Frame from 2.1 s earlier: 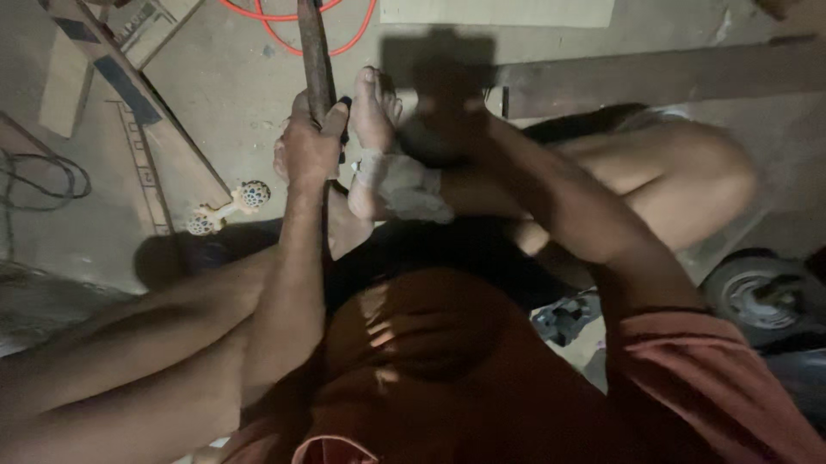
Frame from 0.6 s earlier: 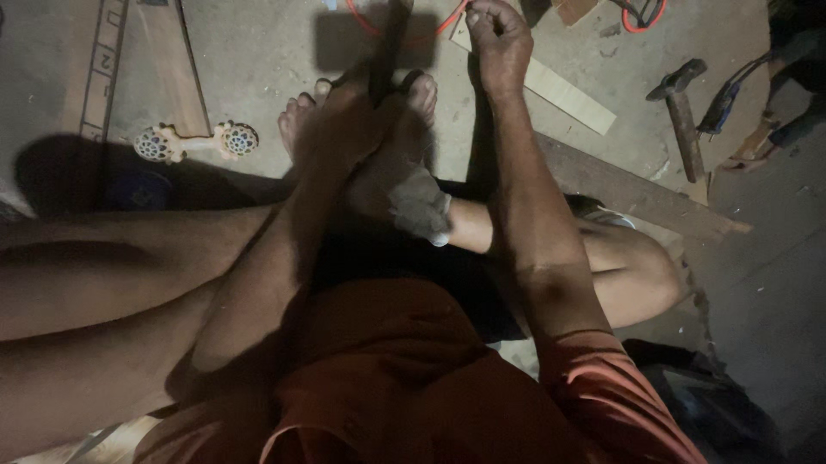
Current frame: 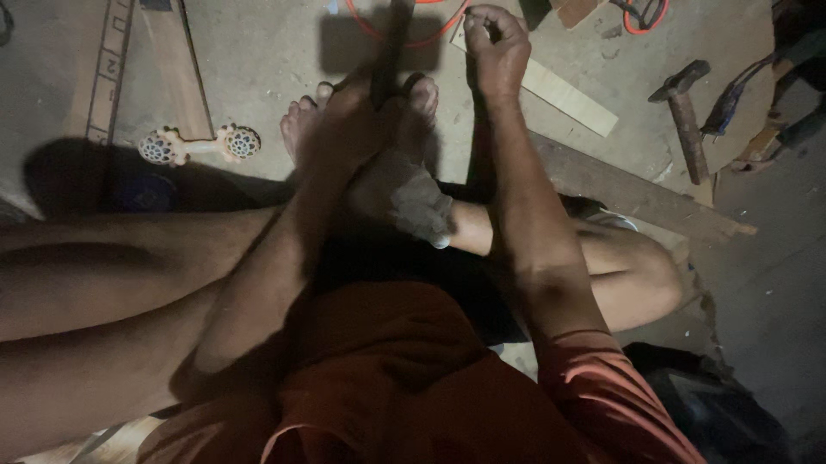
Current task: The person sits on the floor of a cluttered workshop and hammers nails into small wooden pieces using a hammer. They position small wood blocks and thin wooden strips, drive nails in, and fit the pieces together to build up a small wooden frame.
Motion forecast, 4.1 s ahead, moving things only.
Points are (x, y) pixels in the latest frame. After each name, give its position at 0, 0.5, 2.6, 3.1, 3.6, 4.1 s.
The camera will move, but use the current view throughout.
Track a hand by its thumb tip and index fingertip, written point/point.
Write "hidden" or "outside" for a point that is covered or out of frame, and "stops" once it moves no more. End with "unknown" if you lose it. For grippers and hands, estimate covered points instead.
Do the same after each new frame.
wooden-handled hammer: (391, 45) (399, 33) (450, 63) (449, 52) (448, 58) (372, 35)
left hand: (401, 98)/(389, 84) (416, 93)/(403, 81) (425, 108)/(421, 61) (418, 108)/(418, 64) (417, 104)/(416, 62) (397, 64)/(392, 66)

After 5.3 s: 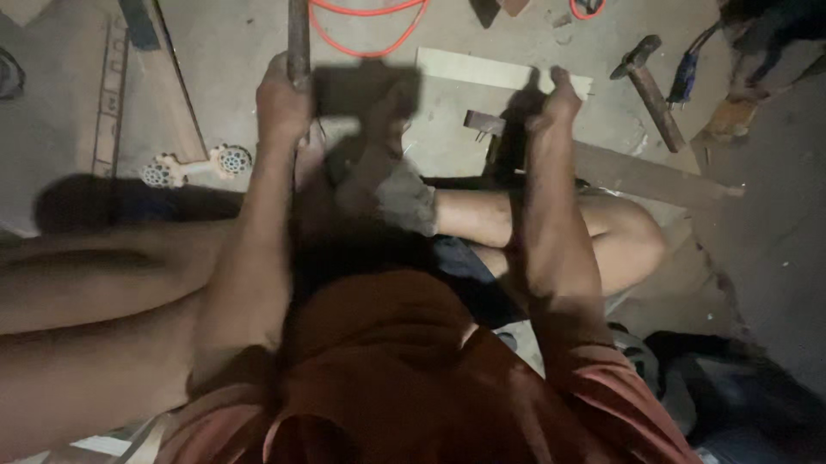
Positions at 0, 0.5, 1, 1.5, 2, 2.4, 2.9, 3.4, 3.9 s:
wooden-handled hammer: (298, 39) (296, 39) (298, 31) (313, 18) (325, 20) stops
thin pale wooden strip: (503, 73) (503, 73) (503, 73) (503, 73) (503, 73) (512, 80) (528, 71) stops
left hand: (312, 56)/(299, 40) (325, 61)/(305, 39) (317, 55)/(302, 37) (342, 57)/(325, 48) (351, 58)/(335, 51) stops
right hand: (547, 54)/(550, 55) (415, 149)/(405, 147) (412, 149)/(392, 138) (416, 85)/(413, 76) (441, 54)/(435, 50) (455, 57)/(454, 56) (438, 72)/(430, 61) (427, 64)/(427, 64) (444, 26)/(441, 16)

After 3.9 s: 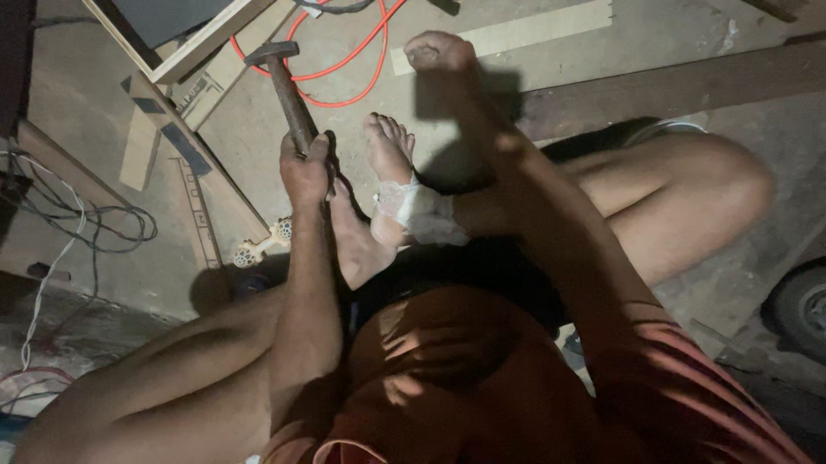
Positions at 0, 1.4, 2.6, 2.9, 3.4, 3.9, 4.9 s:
wooden-handled hammer: (289, 98) (290, 95) (372, 93) (367, 99) (367, 94) (357, 81) (373, 102)
left hand: (325, 120)/(314, 120) (319, 121)/(310, 117) (369, 138)/(345, 100) (368, 140)/(345, 104) (370, 149)/(349, 111) stops
right hand: (395, 44)/(390, 36) (385, 54)/(381, 48) (391, 60)/(382, 16) (392, 59)/(382, 16) (407, 70)/(396, 14) stops

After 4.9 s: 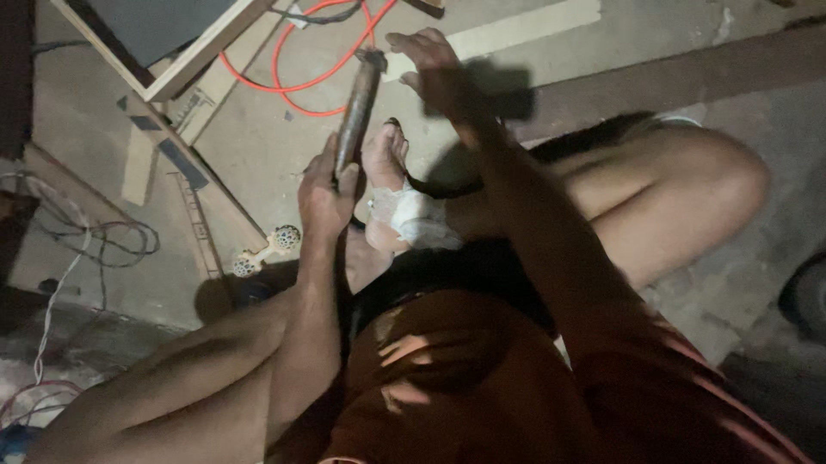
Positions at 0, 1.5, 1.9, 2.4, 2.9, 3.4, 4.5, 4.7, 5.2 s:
wooden-handled hammer: (357, 110) (276, 139) (288, 119) (296, 117) (292, 118) (279, 131) (297, 120) (298, 118) (291, 131)
left hand: (359, 157)/(332, 121) (291, 152)/(298, 149) (316, 140)/(323, 140) (326, 139)/(330, 137) (333, 142)/(336, 144) (313, 153)/(321, 150) (337, 145)/(343, 142) (337, 141)/(342, 148) (325, 139)/(327, 141)
right hand: (393, 75)/(376, 22) (419, 226)/(425, 218) (435, 220)/(444, 213) (668, 71)/(667, 52) (693, 136)/(695, 135) (686, 112)/(687, 113) (710, 109)/(708, 113) (726, 123)/(728, 128) (431, 138)/(428, 126)

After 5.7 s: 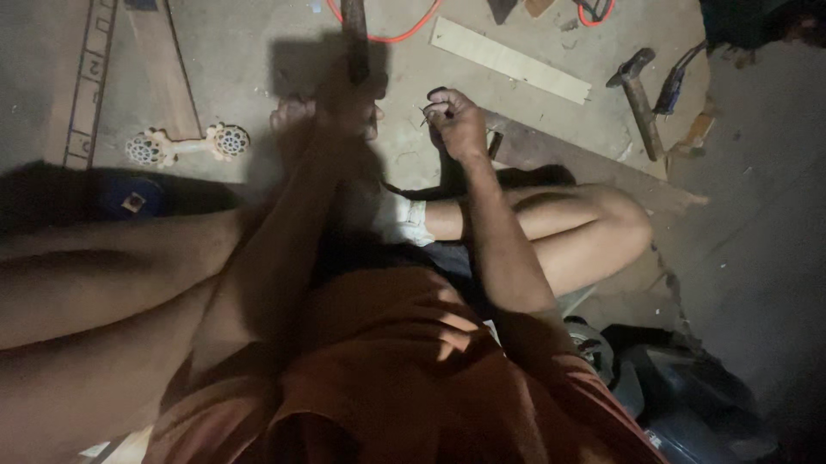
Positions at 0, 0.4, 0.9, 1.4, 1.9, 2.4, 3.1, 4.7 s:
wooden-handled hammer: (355, 36) (356, 38) (357, 39) (366, 37) (364, 33) (369, 25) (382, 29) (388, 23)
left hand: (405, 55)/(388, 58) (403, 75)/(392, 82) (398, 63)/(375, 48) (422, 75)/(405, 54) (414, 77)/(405, 57) (407, 72)/(407, 66) (403, 71)/(399, 45) (409, 69)/(401, 63)
right hand: (424, 107)/(426, 92) (426, 108)/(426, 92) (424, 107)/(422, 84) (410, 102)/(411, 72) (404, 104)/(411, 63) (395, 89)/(411, 48) (387, 82)/(401, 42) outside

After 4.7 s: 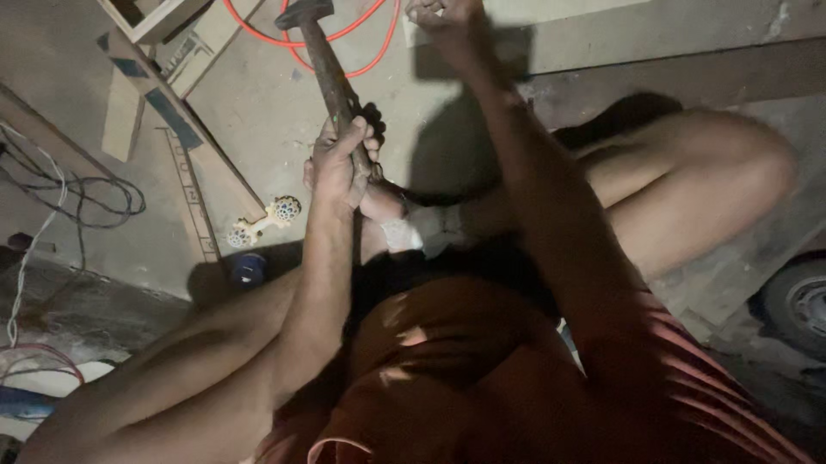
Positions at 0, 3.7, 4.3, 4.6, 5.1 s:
wooden-handled hammer: (328, 71) (391, 67) (354, 44) (277, 78) (274, 85)
thin pale wooden strip: (519, 10) hidden (536, 7) (533, 4) (519, 18)
left hand: (367, 101)/(362, 95) (391, 139)/(361, 103) (364, 123)/(337, 91) (279, 123)/(278, 109) (288, 132)/(257, 116)

